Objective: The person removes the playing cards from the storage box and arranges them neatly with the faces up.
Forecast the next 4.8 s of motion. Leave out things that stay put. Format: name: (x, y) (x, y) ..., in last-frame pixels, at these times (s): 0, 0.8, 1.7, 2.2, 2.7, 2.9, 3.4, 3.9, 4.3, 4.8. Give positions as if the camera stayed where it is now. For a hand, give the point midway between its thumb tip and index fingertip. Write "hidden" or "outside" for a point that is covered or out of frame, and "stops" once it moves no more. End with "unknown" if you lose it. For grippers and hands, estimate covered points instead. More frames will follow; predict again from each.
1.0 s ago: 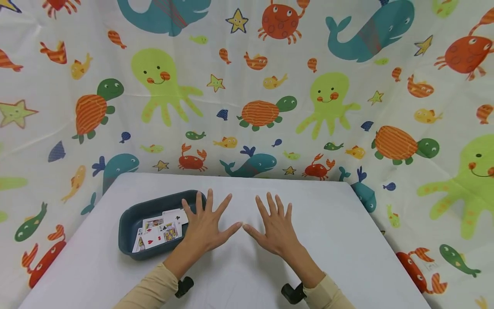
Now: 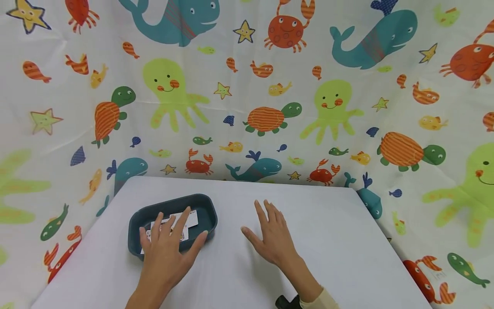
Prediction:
left hand: (192, 222) (136, 244) (131, 248) stops
right hand: (245, 215) (231, 218) (217, 224) (203, 224) (185, 224) (177, 225) (167, 222) (168, 230) (168, 234) (169, 234)

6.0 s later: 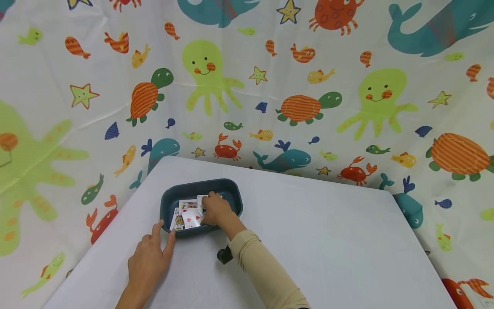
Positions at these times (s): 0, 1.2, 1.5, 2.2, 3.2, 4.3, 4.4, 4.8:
king of clubs playing card: (204, 212) (205, 199) (211, 195) (234, 190) (271, 193) (268, 202) (268, 201) (265, 208)
right hand: (195, 214) (198, 199) (201, 195) (224, 185) (261, 189) (259, 198) stops

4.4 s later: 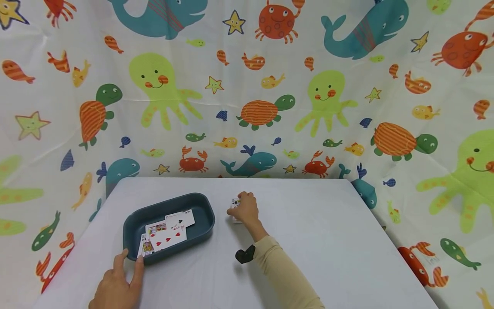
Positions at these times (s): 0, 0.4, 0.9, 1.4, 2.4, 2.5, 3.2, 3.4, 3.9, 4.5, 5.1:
king of clubs playing card: (236, 207) (234, 214) (235, 218) (237, 213) stops
right hand: (229, 205) (229, 206) (229, 203) (223, 196) (196, 196) (192, 198) (174, 204) (171, 206) (161, 215) (159, 228) (160, 232)

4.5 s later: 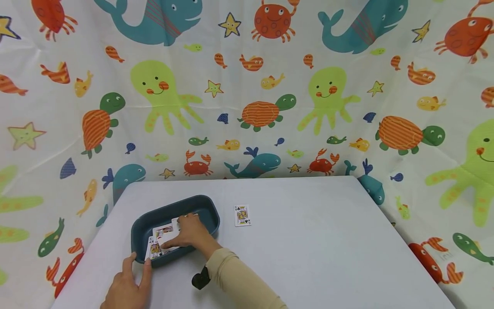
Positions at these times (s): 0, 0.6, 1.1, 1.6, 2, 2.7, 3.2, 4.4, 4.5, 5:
three of hearts playing card: (170, 240) (169, 241) (171, 237) (173, 232) (174, 230) (178, 219) (190, 220) (240, 254) (246, 252) (258, 241)
right hand: (165, 235) (166, 239) (166, 240) (166, 240) (166, 234) (168, 220) (179, 220) (232, 260) (237, 257) (252, 247)

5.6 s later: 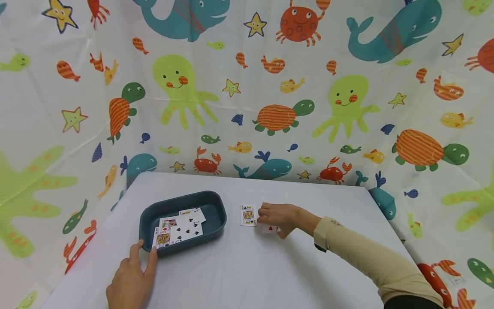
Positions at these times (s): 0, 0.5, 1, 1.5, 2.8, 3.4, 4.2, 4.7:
left hand: (141, 249) (142, 249) (141, 250) (141, 250) (136, 251) (135, 259) stops
right hand: (262, 232) (262, 227) (261, 225) (261, 224) (249, 217) (237, 212) (216, 210) (195, 215)

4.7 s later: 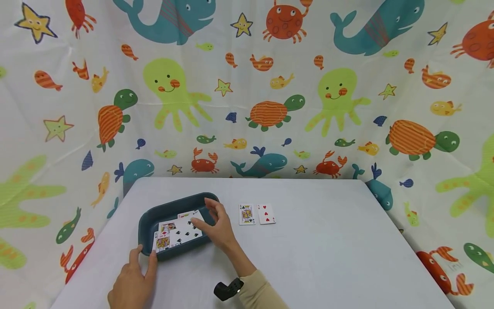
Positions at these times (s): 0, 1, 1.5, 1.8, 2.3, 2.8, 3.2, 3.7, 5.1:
black-suit number playing card: (185, 234) (183, 232) (182, 233) (181, 233) (181, 234) (182, 231) (182, 229) (183, 227) (186, 222)
right hand: (194, 209) (172, 228) (172, 231) (173, 234) (176, 235) (176, 234) (175, 232) (175, 230) (175, 225)

